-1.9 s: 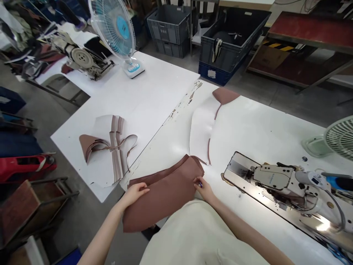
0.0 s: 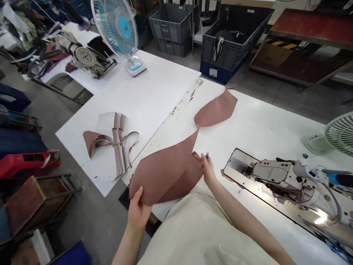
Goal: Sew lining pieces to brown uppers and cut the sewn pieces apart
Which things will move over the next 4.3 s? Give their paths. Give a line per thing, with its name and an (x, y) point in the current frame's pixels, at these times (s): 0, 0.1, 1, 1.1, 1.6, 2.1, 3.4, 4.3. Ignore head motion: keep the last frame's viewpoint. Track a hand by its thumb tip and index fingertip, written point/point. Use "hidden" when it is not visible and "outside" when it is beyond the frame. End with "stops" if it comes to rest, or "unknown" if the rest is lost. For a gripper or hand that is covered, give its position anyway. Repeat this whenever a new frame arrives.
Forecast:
brown upper with white lining: (163, 171) (163, 182) (177, 179) (177, 179) (177, 179) (177, 179) (177, 179) hidden
brown upper with white lining: (216, 110) (214, 117) (214, 132) (214, 132) (217, 131) (217, 130) (215, 129) (166, 189)
brown upper with white lining: hidden (233, 91) (233, 91) (233, 91) (233, 91) (233, 91) (233, 91) (212, 127)
left hand: (142, 184)/(142, 174) (143, 198)/(143, 187) (167, 160)/(166, 154) (182, 151)/(180, 145) (198, 141)/(196, 142) (200, 141)/(198, 143) (203, 139)/(203, 140) (141, 189)/(141, 195)
right hand: (203, 154)/(201, 159) (192, 162)/(192, 168) (200, 162)/(200, 168) (197, 160)/(198, 166) (196, 158)/(198, 163) (196, 156)/(195, 159) (216, 156)/(213, 162) unknown

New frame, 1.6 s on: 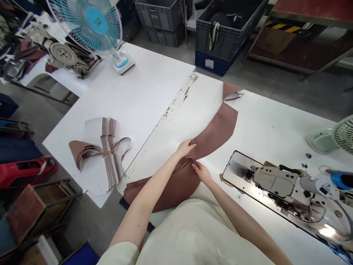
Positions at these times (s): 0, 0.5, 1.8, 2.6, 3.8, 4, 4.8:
brown upper with white lining: (214, 134) (214, 134) (211, 136) (159, 209) (178, 188) stops
brown upper with white lining: (232, 91) (232, 91) (232, 91) (207, 139) (217, 134) (218, 134) (216, 135)
left hand: (194, 145)/(192, 147) (196, 146)/(194, 148) (199, 146)/(199, 147) (134, 206)/(134, 211) unknown
right hand: (193, 164)/(195, 169) (193, 162)/(192, 163) (213, 162)/(210, 167) unknown

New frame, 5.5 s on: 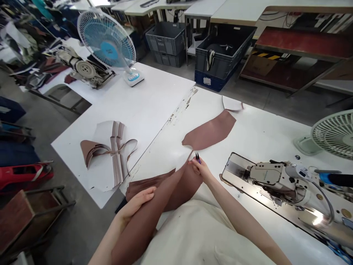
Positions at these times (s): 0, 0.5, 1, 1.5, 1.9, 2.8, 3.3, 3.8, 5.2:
purple thread snips: (198, 158) (196, 164) (203, 170) (192, 166) hidden hidden hidden hidden hidden
brown upper with white lining: (154, 210) (147, 217) (167, 191) (175, 191) (175, 191) (175, 191) (175, 191) (175, 191) hidden
brown upper with white lining: (211, 132) (204, 138) (207, 143) (211, 141) (212, 140) (212, 140) (212, 139) (209, 135) (170, 184)
left hand: (153, 194)/(158, 195) (135, 205)/(137, 209) (155, 177)/(156, 171) (191, 151)/(189, 151) (193, 152)/(193, 153) (194, 153)/(194, 154) (194, 153)/(194, 153) (189, 146)/(189, 147) (156, 173)/(158, 169)
right hand: (194, 159)/(196, 162) (191, 166)/(191, 166) (199, 170)/(200, 173) (192, 167)/(191, 171) (192, 166)/(192, 168) (191, 168)/(192, 168) (191, 167)/(191, 168) (190, 169)/(192, 170) (195, 171)/(196, 174)

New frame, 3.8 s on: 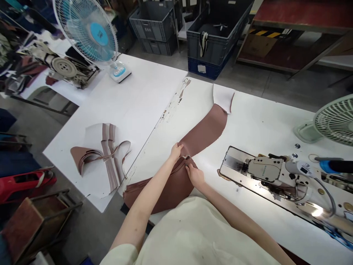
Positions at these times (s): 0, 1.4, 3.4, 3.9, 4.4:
brown upper with white lining: (205, 131) (167, 185) (176, 180) (176, 180) hidden
brown upper with white lining: (223, 97) (223, 97) (200, 116) (201, 115) (189, 161)
left hand: (185, 144)/(184, 145) (152, 175)/(154, 171) (200, 141)/(200, 139) (198, 138)/(198, 136) (183, 168)/(177, 162)
right hand: (188, 167)/(189, 168) (192, 169)/(194, 172) (187, 149)/(186, 153) (189, 149)/(189, 154) (220, 138)/(218, 145)

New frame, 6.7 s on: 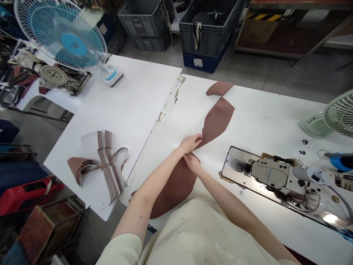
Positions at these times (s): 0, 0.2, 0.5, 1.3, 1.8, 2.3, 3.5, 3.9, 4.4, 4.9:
purple thread snips: hidden hidden (222, 152) hidden hidden hidden hidden hidden (220, 157) (193, 183)
brown upper with white lining: (216, 121) (212, 125) (191, 165) (172, 188) (172, 188) (172, 188) (172, 188) (172, 188) hidden hidden
brown upper with white lining: (220, 88) (220, 88) (218, 95) (205, 135) (200, 126) (200, 127) (201, 126) (203, 127) (173, 184) (165, 197)
brown upper with white lining: hidden hidden hidden (221, 96) (221, 96) (221, 96) (221, 96) (221, 96) (208, 107) (195, 132)
left hand: (200, 141)/(201, 141) (195, 133)/(194, 134) (174, 166)/(172, 166) (167, 157)/(166, 151) (178, 138)/(177, 140) (181, 138)/(177, 142) (180, 135)/(176, 139) (184, 136)/(180, 139) (148, 184)/(155, 185) (145, 188)/(145, 185)

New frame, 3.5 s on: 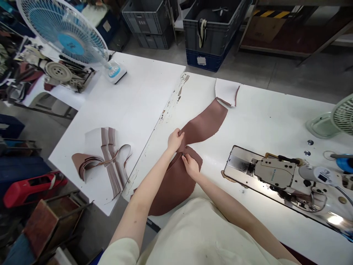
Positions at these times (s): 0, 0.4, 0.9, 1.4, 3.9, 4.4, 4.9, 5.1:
purple thread snips: hidden hidden (224, 155) (195, 181) (193, 180) (197, 169) (201, 162) (202, 160)
brown upper with white lining: (205, 124) (207, 125) (177, 181) (167, 194) (157, 187) hidden hidden hidden
brown upper with white lining: (227, 92) (227, 92) (213, 105) (198, 131) (160, 213) (164, 199) (165, 193) (160, 197)
brown upper with white lining: hidden hidden hidden (227, 90) (214, 127) (217, 130) (217, 130) (219, 127)
left hand: (183, 133)/(179, 137) (187, 133)/(183, 137) (152, 180)/(158, 181) (147, 185)/(148, 182) unknown
right hand: (184, 156)/(185, 161) (183, 157)/(186, 161) (215, 153)/(218, 155) (192, 181)/(193, 181) (190, 166)/(190, 177) (193, 171)/(194, 172) unknown

